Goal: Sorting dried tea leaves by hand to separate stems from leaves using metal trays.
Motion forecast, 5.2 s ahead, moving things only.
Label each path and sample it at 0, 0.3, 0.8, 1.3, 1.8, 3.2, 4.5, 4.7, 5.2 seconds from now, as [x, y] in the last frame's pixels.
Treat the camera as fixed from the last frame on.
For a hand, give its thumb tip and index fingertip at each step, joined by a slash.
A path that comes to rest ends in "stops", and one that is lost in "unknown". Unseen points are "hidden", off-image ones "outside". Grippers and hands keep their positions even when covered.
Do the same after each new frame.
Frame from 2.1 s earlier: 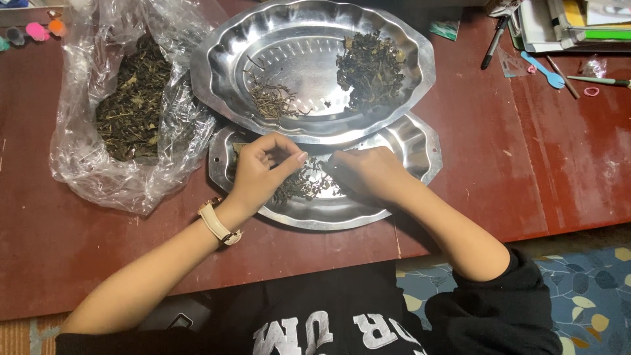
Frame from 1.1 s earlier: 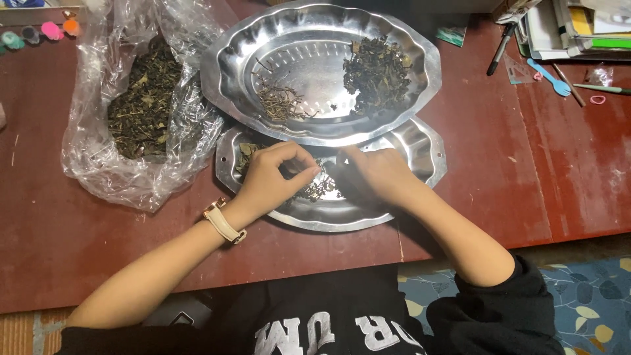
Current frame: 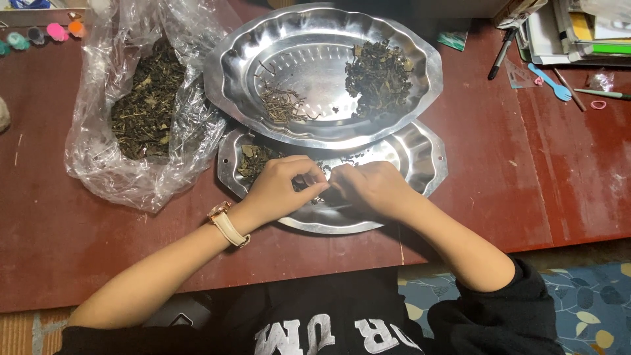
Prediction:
thin dried tea stem: [328, 182] [328, 183] [322, 170] [262, 98] hidden hidden hidden hidden hidden
left hand: [324, 185]/[324, 185] [324, 185]/[324, 185] [319, 172]/[318, 173] [255, 100]/[255, 99] [253, 109]/[266, 104] [320, 179]/[320, 180] [313, 179]/[322, 181] [317, 184]/[323, 184] [316, 188]/[319, 188]
right hand: [339, 184]/[341, 179] [339, 186]/[341, 179] [341, 185]/[340, 174] [337, 183]/[340, 179] [337, 170]/[349, 170] [331, 194]/[336, 191] [384, 131]/[380, 125] [353, 181]/[360, 178] [341, 180]/[340, 176]

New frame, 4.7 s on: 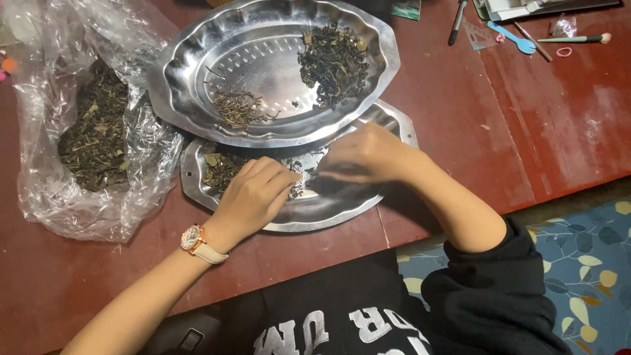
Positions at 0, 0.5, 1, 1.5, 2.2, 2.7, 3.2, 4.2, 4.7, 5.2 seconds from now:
left hand: [289, 183]/[295, 182] [289, 187]/[292, 187] [269, 166]/[269, 166] [223, 124]/[228, 117] [276, 171]/[287, 172] [285, 178]/[293, 179] [287, 179]/[293, 180] [295, 185]/[295, 186] [224, 124]/[224, 121] [255, 142]/[258, 142]
right hand: [321, 176]/[328, 172] [313, 175]/[312, 170] [313, 176]/[314, 171] [345, 101]/[343, 93] [339, 179]/[330, 167] [331, 181]/[328, 164] [336, 186]/[330, 168] [320, 180]/[320, 172] [324, 167]/[323, 156] [330, 170]/[322, 154]

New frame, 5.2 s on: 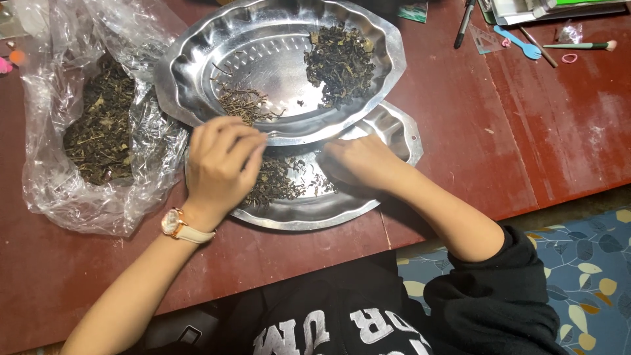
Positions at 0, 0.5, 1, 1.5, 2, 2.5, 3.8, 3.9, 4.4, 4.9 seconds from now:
thin dried tea stem: hidden hidden [310, 190] [307, 184] [250, 126] hidden hidden hidden hidden hidden
left hand: [261, 140]/[263, 140] [291, 171]/[292, 172] [309, 192]/[307, 192] [303, 186]/[302, 187] [244, 129]/[243, 129] [283, 158]/[284, 156] [301, 183]/[298, 187] [283, 162]/[280, 167] [261, 140]/[262, 139] [306, 188]/[300, 189]
right hand: [335, 170]/[326, 154] [330, 170]/[328, 158] [312, 187]/[317, 185] [312, 186]/[311, 183] [335, 175]/[322, 158] [322, 175]/[322, 167] [309, 180]/[312, 177] [316, 168]/[317, 164] [326, 173]/[322, 165] [316, 183]/[320, 174]

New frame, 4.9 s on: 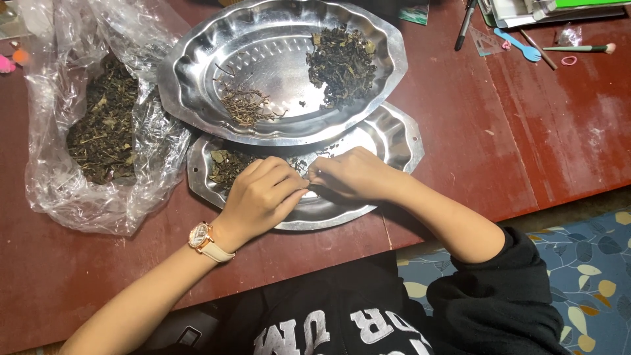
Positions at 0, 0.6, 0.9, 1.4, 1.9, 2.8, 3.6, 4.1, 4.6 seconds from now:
pinch of dark dried tea leaves: hidden hidden hidden hidden hidden hidden [336, 153] [351, 67] hidden
left hand: [307, 188]/[301, 189] [284, 166]/[282, 168] [229, 118]/[232, 114] [254, 136]/[259, 133] [265, 145]/[271, 145] [289, 169]/[296, 171] [290, 171]/[295, 172] stops
right hand: [317, 183]/[321, 174] [325, 177]/[330, 166] [332, 196]/[328, 170] [350, 169]/[344, 149] [358, 167]/[347, 147] [349, 172]/[333, 154] [342, 166]/[343, 156] [360, 78]/[357, 68] [360, 150]/[361, 153]

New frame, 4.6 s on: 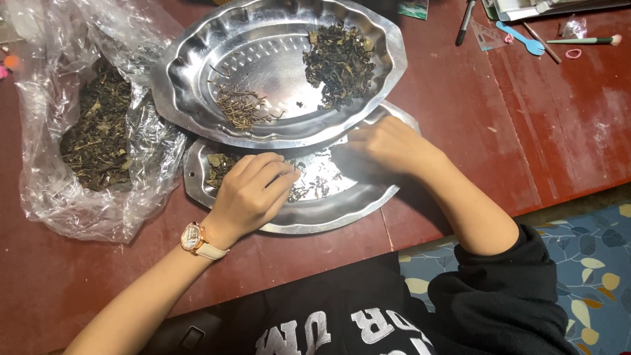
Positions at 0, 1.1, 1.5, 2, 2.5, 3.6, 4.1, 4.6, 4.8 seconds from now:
right hand: [359, 151]/[360, 154] [335, 163]/[330, 155] [335, 155]/[327, 150] [352, 112]/[353, 110] [341, 152]/[341, 156] [331, 162]/[324, 152] [344, 167]/[341, 154] [345, 161]/[342, 159] [339, 157]/[341, 156]

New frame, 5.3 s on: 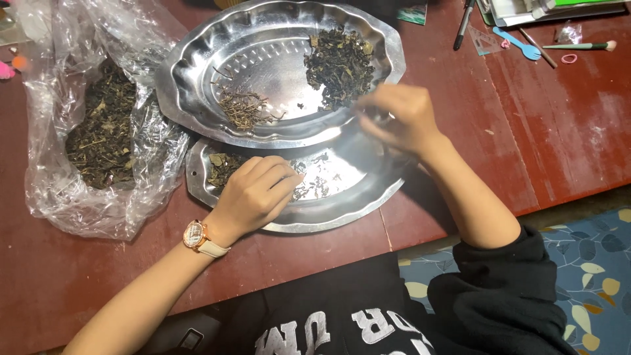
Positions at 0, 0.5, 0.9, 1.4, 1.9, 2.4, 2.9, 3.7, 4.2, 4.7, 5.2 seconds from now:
right hand: [354, 113]/[352, 108] [345, 148]/[344, 151] [350, 143]/[350, 148] [358, 97]/[355, 96] [337, 161]/[323, 163] [334, 160]/[319, 157] [353, 157]/[352, 147] [364, 149]/[356, 154] [357, 164]/[351, 161] [370, 82]/[368, 82] [358, 170]/[350, 150]

